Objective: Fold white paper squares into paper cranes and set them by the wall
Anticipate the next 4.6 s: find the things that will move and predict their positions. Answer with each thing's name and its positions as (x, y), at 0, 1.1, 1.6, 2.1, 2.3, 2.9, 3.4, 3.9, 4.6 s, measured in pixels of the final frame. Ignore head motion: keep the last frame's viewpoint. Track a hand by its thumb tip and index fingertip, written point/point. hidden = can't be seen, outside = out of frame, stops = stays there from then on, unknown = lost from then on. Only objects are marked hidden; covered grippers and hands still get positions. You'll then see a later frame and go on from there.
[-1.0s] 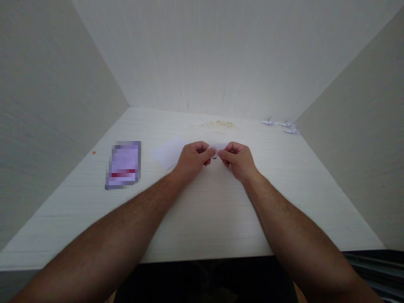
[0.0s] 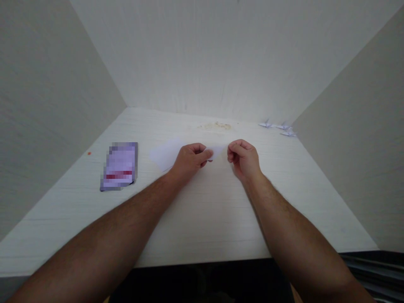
left hand: (215, 151)/(209, 159) (219, 155)/(213, 160) (218, 153)/(211, 155) (217, 158)/(214, 162) (218, 157)/(215, 162) (217, 149)/(215, 157) (212, 152)/(211, 141) (212, 156)/(212, 152) (213, 155)/(211, 153)
right hand: (229, 146)/(232, 149) (221, 148)/(225, 154) (221, 149)/(225, 153) (220, 147)/(225, 154) (220, 148)/(225, 154) (222, 147)/(224, 148) (222, 149)/(227, 139) (213, 156)/(218, 153) (216, 156)/(217, 153)

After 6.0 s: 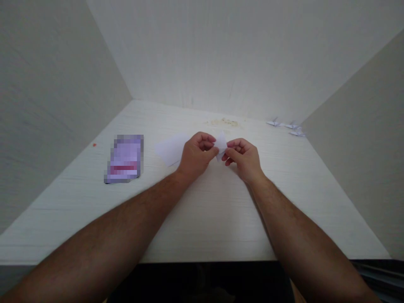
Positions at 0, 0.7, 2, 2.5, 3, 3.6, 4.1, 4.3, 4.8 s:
left hand: (219, 149)/(214, 142) (224, 153)/(218, 153) (222, 151)/(218, 155) (219, 152)/(217, 157) (222, 150)/(217, 155) (217, 147)/(214, 152) (218, 146)/(217, 151) stops
right hand: (224, 151)/(228, 147) (223, 149)/(226, 151) (222, 152)/(226, 155) (221, 153)/(226, 158) (222, 152)/(226, 155) (222, 150)/(226, 149) (220, 151)/(223, 148) (225, 146)/(226, 151) (226, 148)/(227, 149)

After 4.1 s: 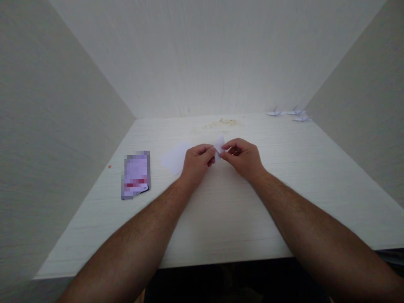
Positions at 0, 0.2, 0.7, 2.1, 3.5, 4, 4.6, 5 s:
left hand: (217, 149)/(217, 153) (219, 149)/(219, 153) (219, 148)/(218, 152) (221, 151)/(217, 151) (220, 153)/(218, 150) (220, 153)/(218, 151) (225, 156)/(222, 150) (224, 155)/(221, 152)
right hand: (219, 153)/(223, 150) (223, 148)/(226, 152) (226, 149)/(227, 150) (225, 153)/(223, 147) (221, 158)/(223, 158) (222, 157)/(224, 159) (225, 154)/(227, 156) (223, 154)/(226, 155)

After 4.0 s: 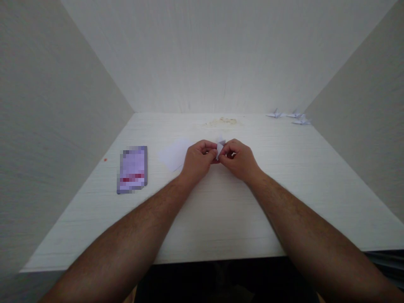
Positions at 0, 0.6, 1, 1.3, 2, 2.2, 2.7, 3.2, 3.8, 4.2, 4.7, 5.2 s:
left hand: (220, 152)/(217, 149) (224, 155)/(222, 149) (224, 154)/(220, 150) (219, 152)/(218, 148) (215, 151)/(216, 148) (217, 151)/(217, 148) (222, 155)/(220, 143) (219, 151)/(219, 140) (222, 157)/(226, 145) (220, 156)/(224, 147) (215, 155)/(220, 145) (219, 153)/(221, 145)
right hand: (221, 156)/(223, 158) (225, 153)/(226, 155) (222, 153)/(225, 154) (225, 153)/(226, 154) (231, 149)/(231, 149) (230, 145)/(231, 146) (226, 147)/(229, 149) (223, 150)/(225, 152) (226, 149)/(224, 151) stops

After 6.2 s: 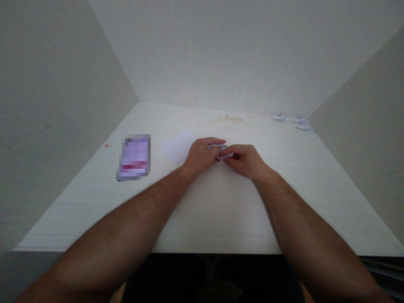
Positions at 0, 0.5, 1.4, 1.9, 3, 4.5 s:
left hand: (220, 149)/(226, 142) (220, 146)/(224, 139) (227, 148)/(225, 140) (224, 143)/(226, 139) (225, 148)/(225, 139) (229, 150)/(227, 142)
right hand: (225, 159)/(219, 158) (226, 150)/(227, 150) (228, 147)/(228, 145) (229, 146)/(230, 145) (228, 146)/(230, 142) (234, 142)/(233, 136)

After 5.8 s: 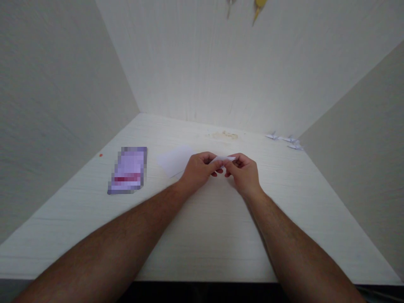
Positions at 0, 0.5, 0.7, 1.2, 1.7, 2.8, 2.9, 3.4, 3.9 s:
left hand: (226, 161)/(222, 165) (224, 161)/(219, 166) (223, 160)/(218, 166) (223, 161)/(218, 166) (225, 162)/(218, 167) (225, 168)/(222, 173) (226, 168)/(221, 172) (222, 160)/(219, 167) (223, 162)/(219, 168)
right hand: (222, 160)/(226, 161) (224, 160)/(226, 164) (225, 159)/(226, 164) (228, 158)/(228, 161) (231, 159)/(232, 164) (230, 158)/(232, 165) (230, 157)/(233, 164) (224, 161)/(229, 168) (223, 162)/(229, 170)

